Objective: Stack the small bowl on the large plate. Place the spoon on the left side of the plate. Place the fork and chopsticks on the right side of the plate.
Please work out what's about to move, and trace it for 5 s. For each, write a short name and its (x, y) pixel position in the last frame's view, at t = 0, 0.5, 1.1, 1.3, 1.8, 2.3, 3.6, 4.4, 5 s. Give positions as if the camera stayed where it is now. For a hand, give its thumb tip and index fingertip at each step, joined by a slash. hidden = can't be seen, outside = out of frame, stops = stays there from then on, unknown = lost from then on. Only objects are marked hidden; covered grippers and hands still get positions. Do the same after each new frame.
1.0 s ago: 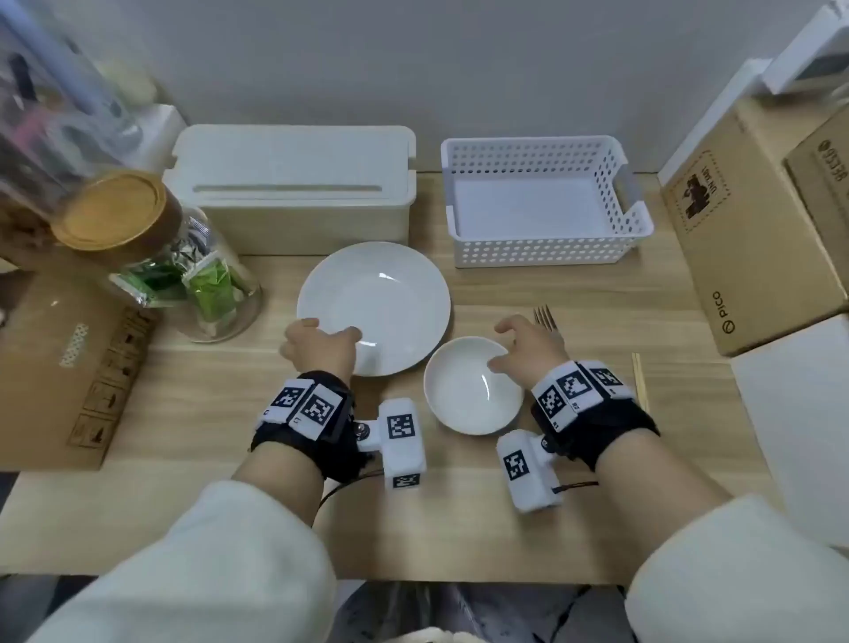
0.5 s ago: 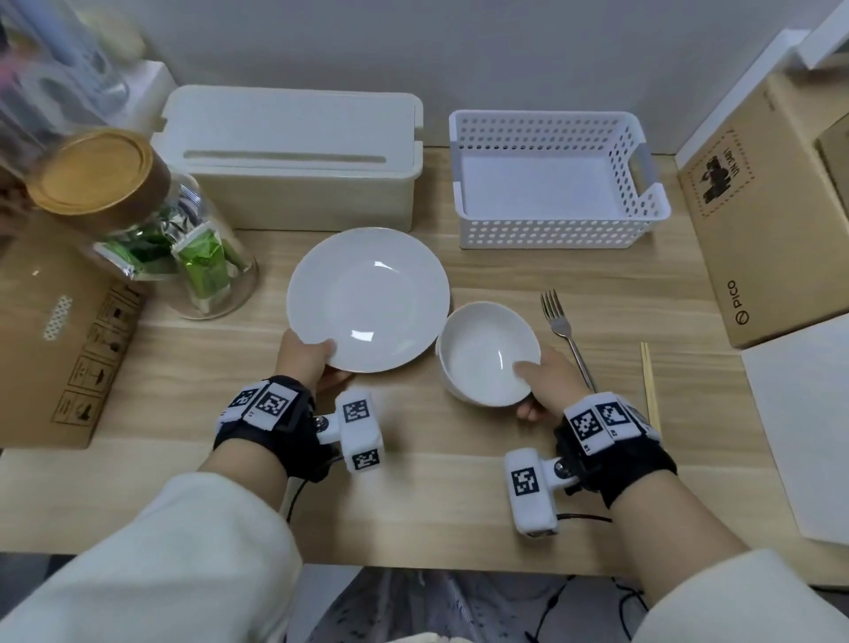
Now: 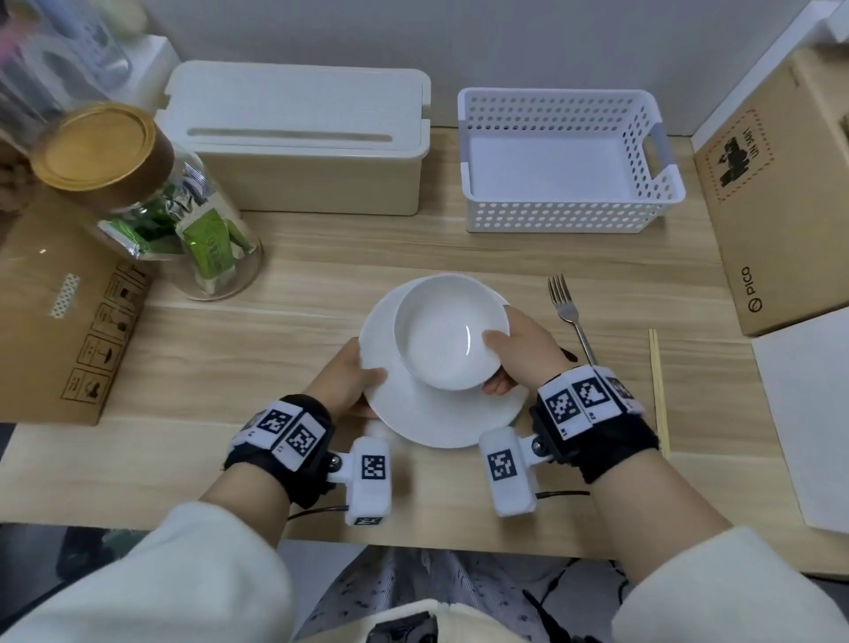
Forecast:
large white plate: (442, 363) (461, 369) (483, 368) stops
small white bowl: (450, 331) (456, 362) (484, 354) stops
black spoon: hidden (561, 350) (531, 334) (532, 329) (605, 349) (655, 377) (369, 357) (373, 352) (379, 359)
metal fork: (576, 325) (576, 325) (576, 325) (576, 325) (576, 325) (647, 376) (595, 362) (588, 372) (590, 383)
pair of wooden chopsticks: (659, 392) (659, 392) (659, 392) (659, 392) (659, 392) (682, 377) (621, 369) (632, 362) (630, 363)
left hand: (386, 370)/(394, 341) (401, 371)/(407, 340) (380, 369)/(387, 337) (380, 368)/(385, 340) (391, 368)/(397, 340) (423, 374)/(428, 344) (373, 344)/(373, 355) (378, 343)/(375, 346) (380, 349)/(378, 354)
right hand: (489, 331)/(473, 315) (501, 356)/(487, 350) (537, 349)/(539, 334) (539, 344)/(547, 352) (580, 365)/(590, 376) (630, 388)/(637, 399) (592, 379)/(594, 380) (611, 367)/(612, 357) (616, 384)/(625, 370)

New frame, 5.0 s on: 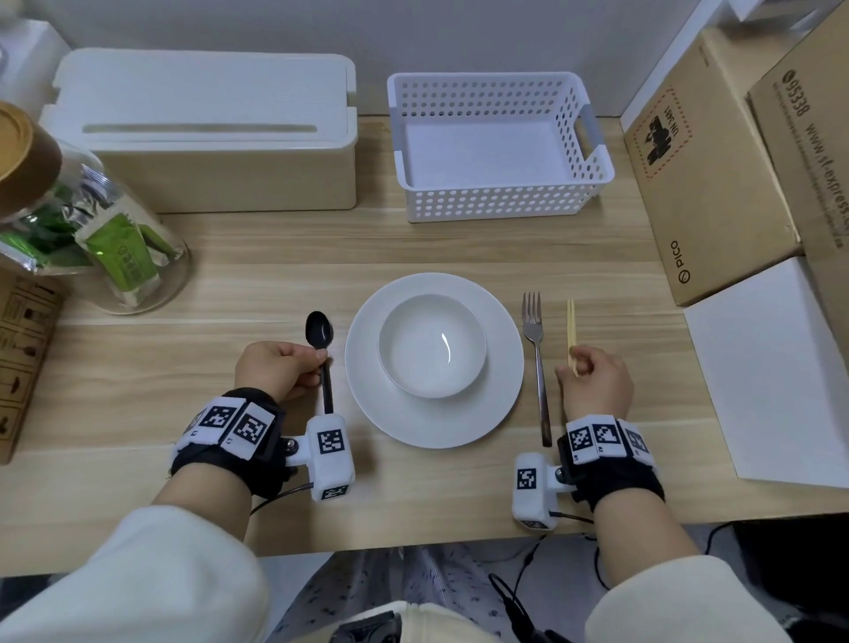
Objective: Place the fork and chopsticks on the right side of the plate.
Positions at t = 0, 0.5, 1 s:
right hand: (563, 363)/(570, 349) (544, 367)/(548, 367) (538, 371)/(539, 362)

